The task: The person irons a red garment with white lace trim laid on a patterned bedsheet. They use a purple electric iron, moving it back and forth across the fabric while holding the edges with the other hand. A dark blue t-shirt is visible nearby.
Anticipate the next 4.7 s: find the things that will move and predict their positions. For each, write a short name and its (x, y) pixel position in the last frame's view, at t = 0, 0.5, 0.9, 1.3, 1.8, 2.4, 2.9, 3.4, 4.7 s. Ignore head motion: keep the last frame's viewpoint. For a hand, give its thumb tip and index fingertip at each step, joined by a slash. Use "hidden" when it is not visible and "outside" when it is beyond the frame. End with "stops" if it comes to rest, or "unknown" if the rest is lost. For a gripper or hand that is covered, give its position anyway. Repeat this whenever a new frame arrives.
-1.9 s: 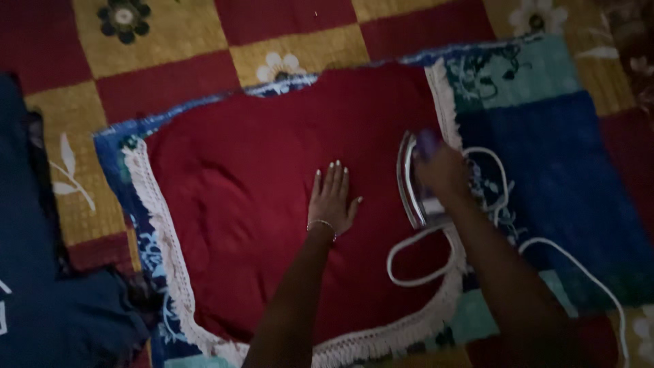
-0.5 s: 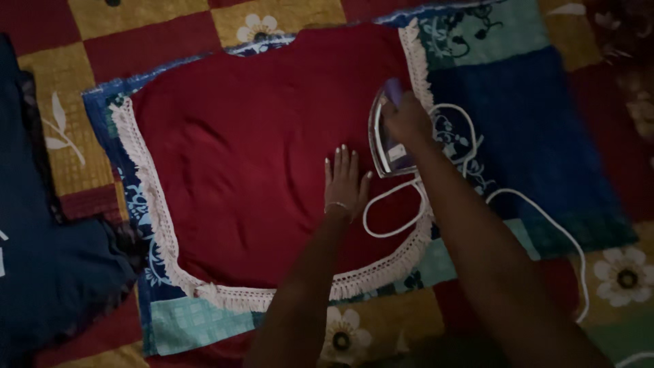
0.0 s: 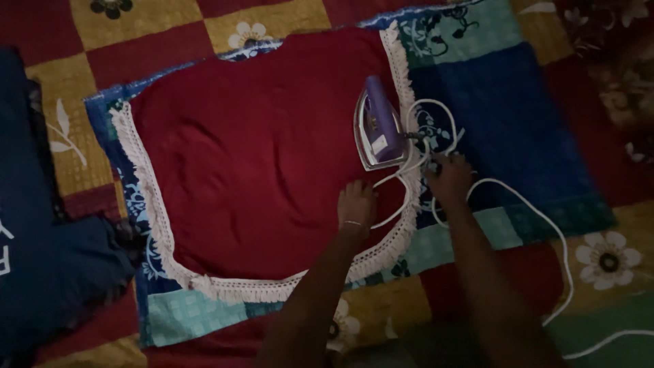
purple electric iron: (379, 128) (379, 128) (379, 128) (379, 128) (381, 139) (403, 167) (400, 166) (402, 175) (381, 181)
white power cord: (431, 169) (440, 173) (463, 161) (471, 173) stops
left hand: (374, 195)/(370, 186) (410, 190)/(408, 189) (453, 179)/(447, 175) (394, 162)/(394, 155) (345, 166)/(341, 145) (345, 172)/(338, 150) (346, 181)/(341, 158) (346, 217)/(345, 193) (335, 249)/(325, 223)
right hand: (430, 171)/(437, 159) (465, 158)/(461, 153) (473, 172)/(483, 153) (416, 130)/(424, 115) (365, 117)/(383, 101) (382, 137)/(408, 136) (386, 138)/(406, 141) (391, 147)/(408, 152) (363, 163)/(383, 167)

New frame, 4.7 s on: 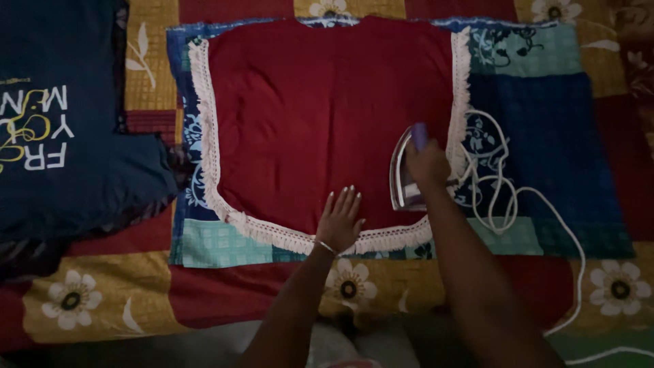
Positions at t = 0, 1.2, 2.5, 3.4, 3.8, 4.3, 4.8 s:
purple electric iron: (414, 171) (391, 137) (372, 142) (358, 154) (362, 169) (356, 179) (367, 185)
left hand: (362, 220)/(357, 194) (357, 206)/(351, 181) (322, 187)/(308, 167) (292, 179)/(281, 159) (291, 178)/(274, 161) (289, 186)/(268, 170) (285, 196)/(265, 180)
right hand: (409, 143)/(425, 153) (383, 106)/(396, 116) (356, 113)/(367, 125) (343, 132)/(357, 133) (345, 150)/(358, 149) (338, 163)/(352, 158) (348, 171)/(359, 166)

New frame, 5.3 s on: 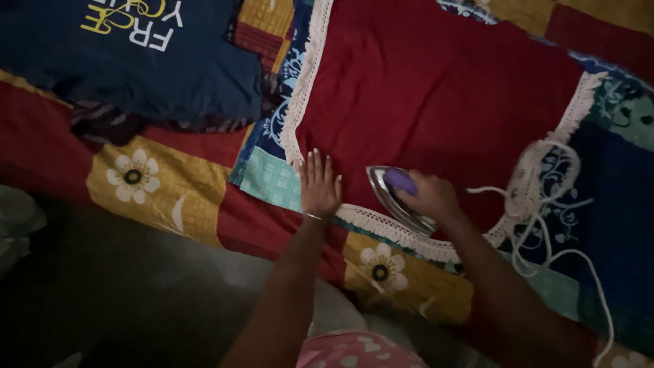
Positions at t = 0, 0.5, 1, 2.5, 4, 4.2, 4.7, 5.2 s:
purple electric iron: (403, 197) (411, 203) (375, 187) (361, 175) (460, 199) (465, 203) (468, 187) (473, 176)
white power cord: (535, 213) (522, 211) (493, 194) (476, 183) (512, 205) (520, 193) stops
left hand: (338, 175)/(325, 154) (326, 177)/(310, 155) (309, 173)/(299, 148) (307, 158)/(300, 133) (371, 188)/(367, 158) (386, 187)/(381, 157) (403, 195)/(401, 165) (405, 182)/(404, 154)
right hand: (397, 190)/(406, 179) (407, 198)/(415, 188) (372, 186)/(373, 168) (359, 176)/(359, 161) (465, 182)/(476, 184) (470, 191)/(487, 190) (475, 168)/(485, 170) (478, 157)/(492, 161)

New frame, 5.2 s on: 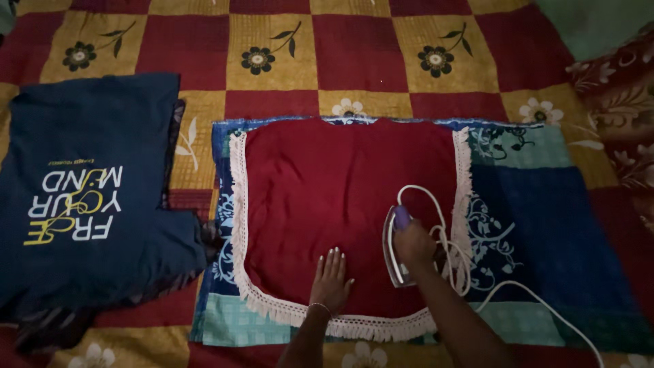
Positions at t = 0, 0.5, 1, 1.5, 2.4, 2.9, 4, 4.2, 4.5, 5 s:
purple electric iron: (405, 247) (408, 256) (401, 253) (393, 237) (394, 254) (376, 203) (377, 222) (362, 225) (326, 223) (314, 221)
white power cord: (448, 242) (448, 242) (448, 242) (448, 242) (459, 252) (452, 247) (439, 238) (431, 235) (412, 237) (403, 229)
left hand: (353, 279)/(341, 253) (349, 264)/(337, 241) (339, 257)/(326, 237) (334, 255)/(320, 235) (316, 247)/(303, 229) (313, 245)/(300, 227) (315, 222)/(304, 203) (292, 219)/(277, 202) (284, 222)/(270, 206) (274, 223)/(263, 213)
right hand: (399, 230)/(412, 229) (401, 236)/(414, 239) (395, 238)/(403, 237) (387, 224)/(397, 219) (388, 243)/(397, 239) (377, 191)/(386, 192) (373, 212)/(384, 212) (353, 213)/(367, 215) (312, 205)/(333, 210) (300, 209)/(318, 208)

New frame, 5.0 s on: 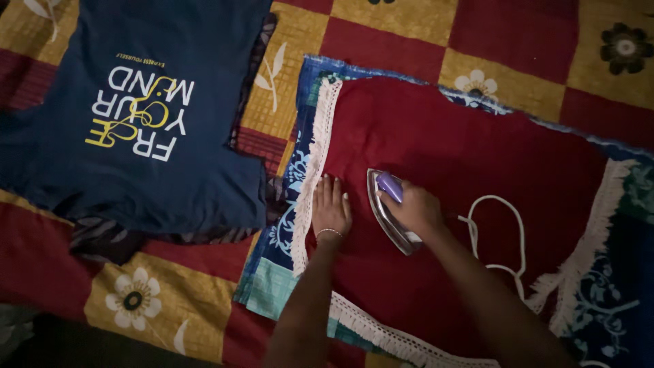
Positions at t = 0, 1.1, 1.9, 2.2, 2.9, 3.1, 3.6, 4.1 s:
purple electric iron: (391, 210) (429, 233) (487, 232) (478, 245) (486, 206) (480, 220) (483, 208) (493, 199)
white power cord: (508, 268) (506, 272) (545, 307) stops
left hand: (343, 195)/(333, 178) (347, 197)/(338, 176) (410, 224)/(409, 198) (433, 228)/(429, 199) (441, 220)/(437, 191) (444, 219)/(437, 189) (447, 217)/(440, 188) (447, 212)/(442, 184)
right hand: (380, 193)/(399, 195) (428, 214)/(440, 224) (497, 210)/(502, 227) (487, 222)/(494, 234) (500, 184)/(504, 197) (493, 196)/(497, 209) (497, 183)/(506, 195) (507, 172)/(516, 185)

